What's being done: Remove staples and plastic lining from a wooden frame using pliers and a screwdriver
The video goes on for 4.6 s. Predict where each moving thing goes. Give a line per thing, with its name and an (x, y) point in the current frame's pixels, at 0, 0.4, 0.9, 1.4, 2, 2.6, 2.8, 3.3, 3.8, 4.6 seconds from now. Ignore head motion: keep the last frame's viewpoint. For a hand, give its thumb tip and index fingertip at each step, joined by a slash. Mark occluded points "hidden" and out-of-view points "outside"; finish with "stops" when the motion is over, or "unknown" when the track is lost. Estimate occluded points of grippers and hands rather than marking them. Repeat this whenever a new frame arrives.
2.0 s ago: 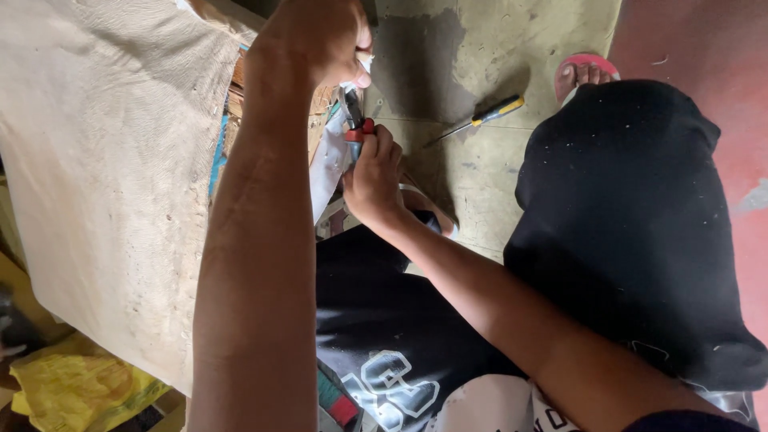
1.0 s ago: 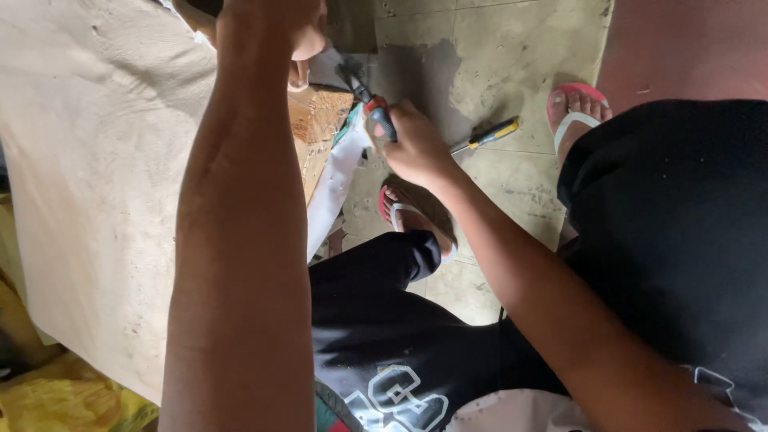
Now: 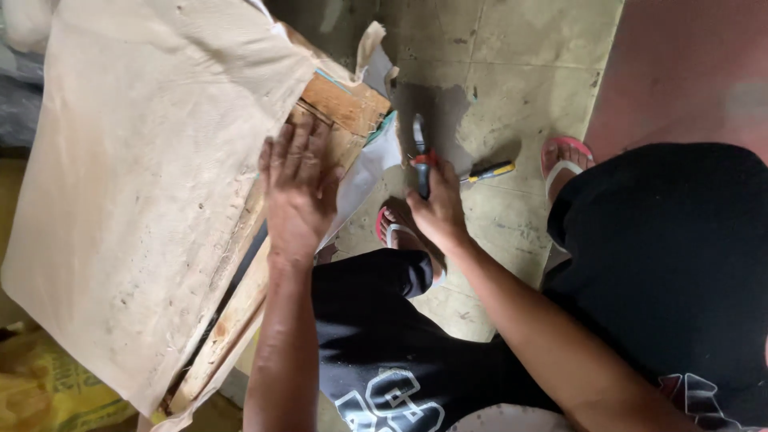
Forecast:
red and black pliers: (421, 160) (442, 132) (421, 64) (428, 62) (407, 83) (402, 116) (417, 104) (420, 88) (412, 90) (460, 100)
left hand: (344, 163)/(326, 126) (301, 112)/(289, 99) (297, 125)/(290, 101) (331, 97)/(342, 82) (281, 109)/(295, 86) (306, 139)/(309, 121) (306, 137)/(306, 122) (302, 136)/(305, 125) (297, 143)/(305, 120) (299, 131)/(289, 109)
right hand: (408, 189)/(414, 161) (433, 172)/(440, 137) (464, 104)/(421, 62) (476, 111)/(434, 72) (449, 116)/(434, 85) (416, 163)/(396, 127) (429, 155)/(417, 131) (447, 142)/(443, 91) (454, 137)/(430, 94) (445, 129)/(442, 106)

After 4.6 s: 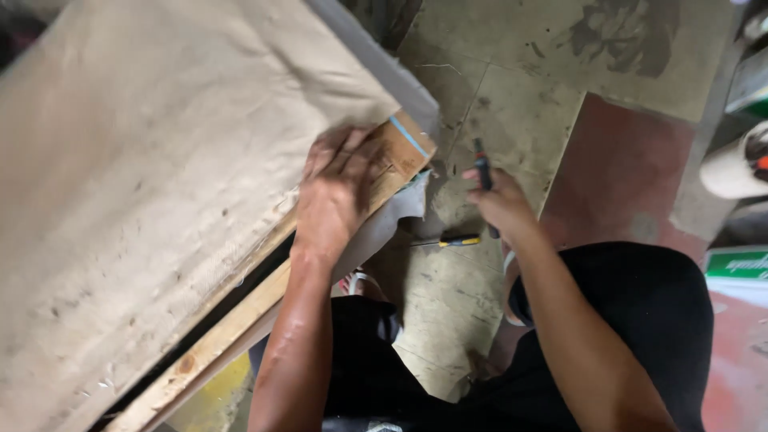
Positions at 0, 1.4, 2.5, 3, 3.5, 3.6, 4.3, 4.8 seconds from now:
red and black pliers: (484, 174) (425, 280) (446, 269) (453, 247) (484, 187) (466, 193) (468, 177) (466, 178)
white plastic lining: (378, 228) (378, 228) (378, 228) (378, 228) (364, 231) stops
left hand: (380, 162)/(379, 141) (433, 67)/(412, 61) (404, 190)/(400, 183) (432, 226)/(413, 226) (401, 195)/(383, 181) (404, 195)/(387, 180) (407, 195)/(392, 184) (408, 201)/(389, 190)
right hand: (466, 195)/(465, 174) (429, 284)/(428, 281) (452, 289)/(450, 276) (448, 261)/(451, 261) (512, 223)/(506, 199) (494, 228)/(486, 206) (489, 216)/(477, 205) (493, 222)/(481, 208)

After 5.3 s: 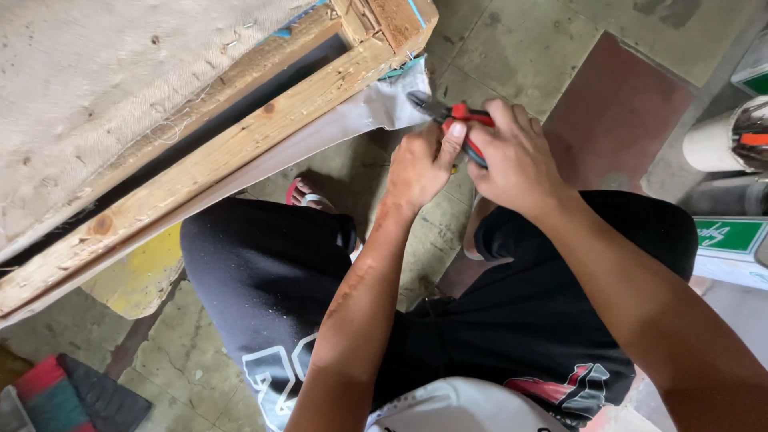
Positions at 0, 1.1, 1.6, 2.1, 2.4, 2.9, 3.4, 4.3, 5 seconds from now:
red and black pliers: (457, 118) (465, 49) (469, 55) (449, 43) (430, 52) outside (368, 21) stops
white plastic lining: (346, 124) (306, 152) (319, 151) (323, 147) (324, 146) (319, 142) (320, 141) (345, 124) (369, 106)
left hand: (460, 128)/(448, 146) (386, 115)/(378, 122) (372, 118)/(380, 106) (376, 115)/(383, 105) (375, 114)/(391, 112) (367, 107)/(377, 97) (364, 105)/(375, 97) (417, 151)/(409, 150) (380, 96)/(331, 70)
right hand: (468, 162)/(477, 139) (507, 83)/(494, 59) (530, 56)/(518, 38) (499, 64)/(503, 36) (498, 46)/(477, 39) (462, 24)/outside outside (406, 136)/(369, 145) (393, 87)/(376, 118)

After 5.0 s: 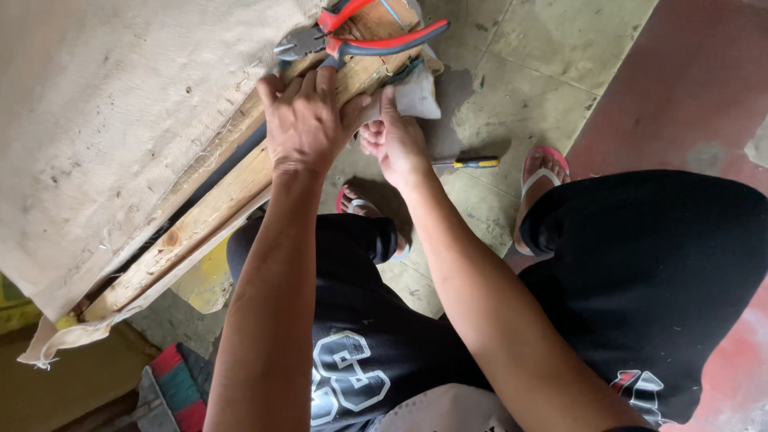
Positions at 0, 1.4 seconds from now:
white plastic lining: (374, 108) (360, 150)
left hand: (376, 96)/(330, 81) (398, 107)/(407, 112)
right hand: (392, 86)/(382, 118) (475, 161)/(482, 162)

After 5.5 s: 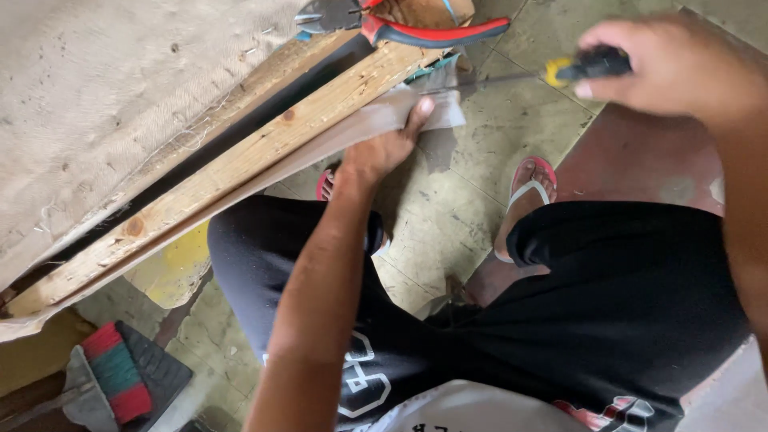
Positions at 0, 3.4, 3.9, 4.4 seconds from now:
left hand: (427, 108)/(407, 117) (422, 123)/(399, 96) (427, 116)/(410, 82) (433, 114)/(426, 81)

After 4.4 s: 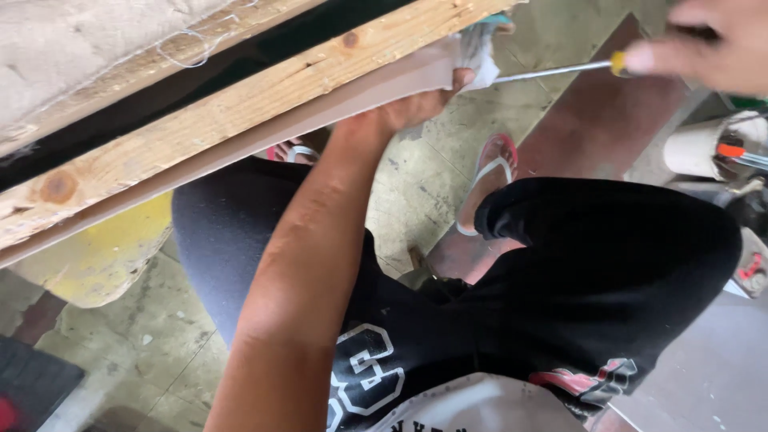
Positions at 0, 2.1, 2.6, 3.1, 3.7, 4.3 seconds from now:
yellow and black screwdriver: (610, 65) hidden hidden hidden outside (546, 56)
white plastic lining: (390, 84) (370, 101) (374, 100) (409, 78) (397, 68) (373, 77)
left hand: (464, 77)/(468, 34) (452, 54)/(426, 37) (455, 61)/(429, 63) (507, 54)/(470, 81) (466, 45)/(451, 21) (439, 78)/(431, 80)

